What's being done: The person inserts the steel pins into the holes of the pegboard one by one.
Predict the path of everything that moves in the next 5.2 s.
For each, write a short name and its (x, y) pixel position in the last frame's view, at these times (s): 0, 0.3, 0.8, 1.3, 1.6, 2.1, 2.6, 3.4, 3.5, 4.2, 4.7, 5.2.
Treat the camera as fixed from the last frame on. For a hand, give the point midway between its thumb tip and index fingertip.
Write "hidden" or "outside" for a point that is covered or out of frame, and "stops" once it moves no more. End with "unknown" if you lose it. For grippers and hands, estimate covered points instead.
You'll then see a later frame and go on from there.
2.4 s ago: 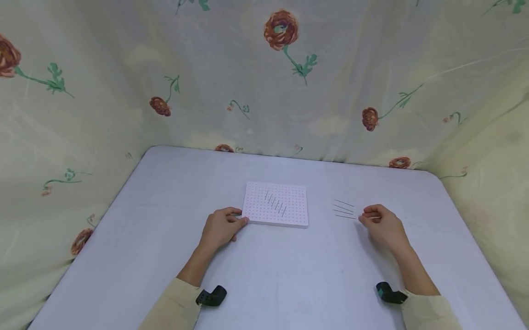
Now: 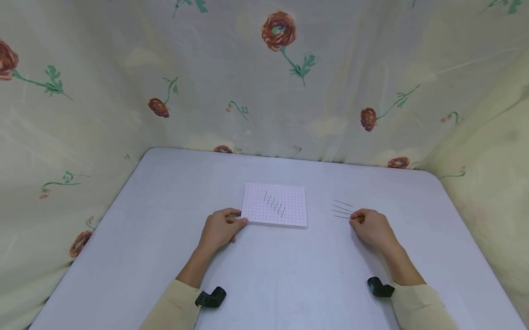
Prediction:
thin steel pin: (344, 217) (344, 218) (343, 218) (343, 218) (343, 218) (341, 218) (342, 213) (336, 201) (335, 208) (327, 211) (315, 211) (304, 210)
right hand: (351, 218) (351, 219) (351, 218) (352, 219) (351, 219) (351, 219) (348, 215) (344, 203) (341, 201) (331, 197) (319, 198) (308, 199)

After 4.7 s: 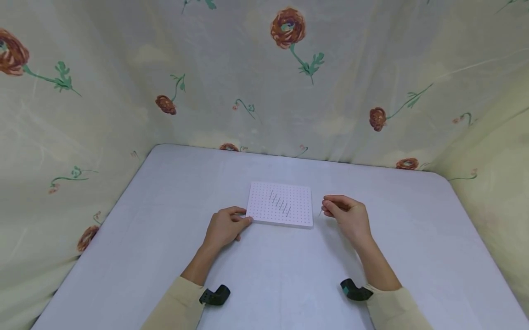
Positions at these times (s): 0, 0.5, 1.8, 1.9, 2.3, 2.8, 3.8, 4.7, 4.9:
thin steel pin: (321, 212) (310, 210) (291, 215) stops
right hand: (326, 199) (314, 199) (297, 207) (297, 208) (297, 209) (296, 212) (321, 207) (358, 214) (361, 218)

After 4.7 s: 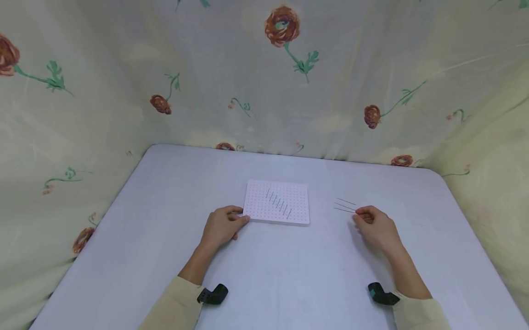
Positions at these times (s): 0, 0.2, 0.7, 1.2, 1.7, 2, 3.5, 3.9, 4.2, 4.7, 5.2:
thin steel pin: (345, 210) (345, 210) (345, 210) (345, 210) (345, 210) (345, 210) (343, 211) (342, 209) (343, 209) (339, 198) (330, 197)
right hand: (354, 211) (357, 215) (357, 217) (358, 217) (357, 216) (356, 215) (351, 212) (351, 214) (352, 215) (348, 203) (340, 196)

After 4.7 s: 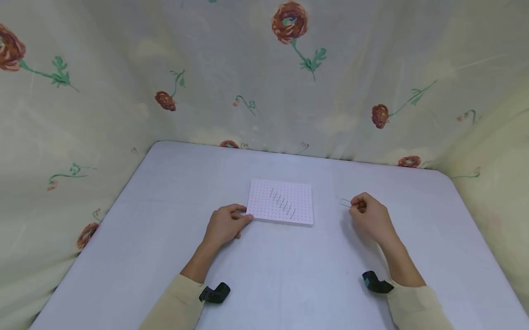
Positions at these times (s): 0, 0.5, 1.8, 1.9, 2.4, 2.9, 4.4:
thin steel pin: (344, 199) (335, 198) (298, 208) (297, 208) (294, 207) stops
right hand: (353, 204) (345, 197) (308, 200) (306, 200) (304, 199) stops

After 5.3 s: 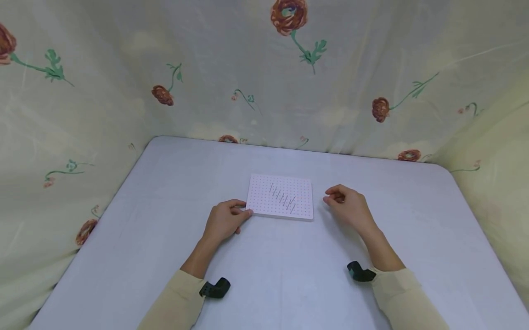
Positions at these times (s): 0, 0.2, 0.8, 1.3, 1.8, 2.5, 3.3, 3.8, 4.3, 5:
right hand: (328, 195) (336, 195) (355, 203) (361, 208) stops

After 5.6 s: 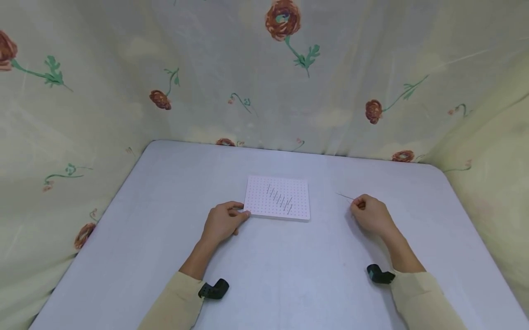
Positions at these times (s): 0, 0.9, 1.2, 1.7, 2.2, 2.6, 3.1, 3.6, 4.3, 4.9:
thin steel pin: (345, 196) (337, 196) (334, 199) (321, 197) (308, 195) (300, 197) stops
right hand: (353, 203) (347, 195) (342, 194) (330, 192) (317, 191) (310, 191) (306, 191) (303, 191) (309, 190) (333, 191)

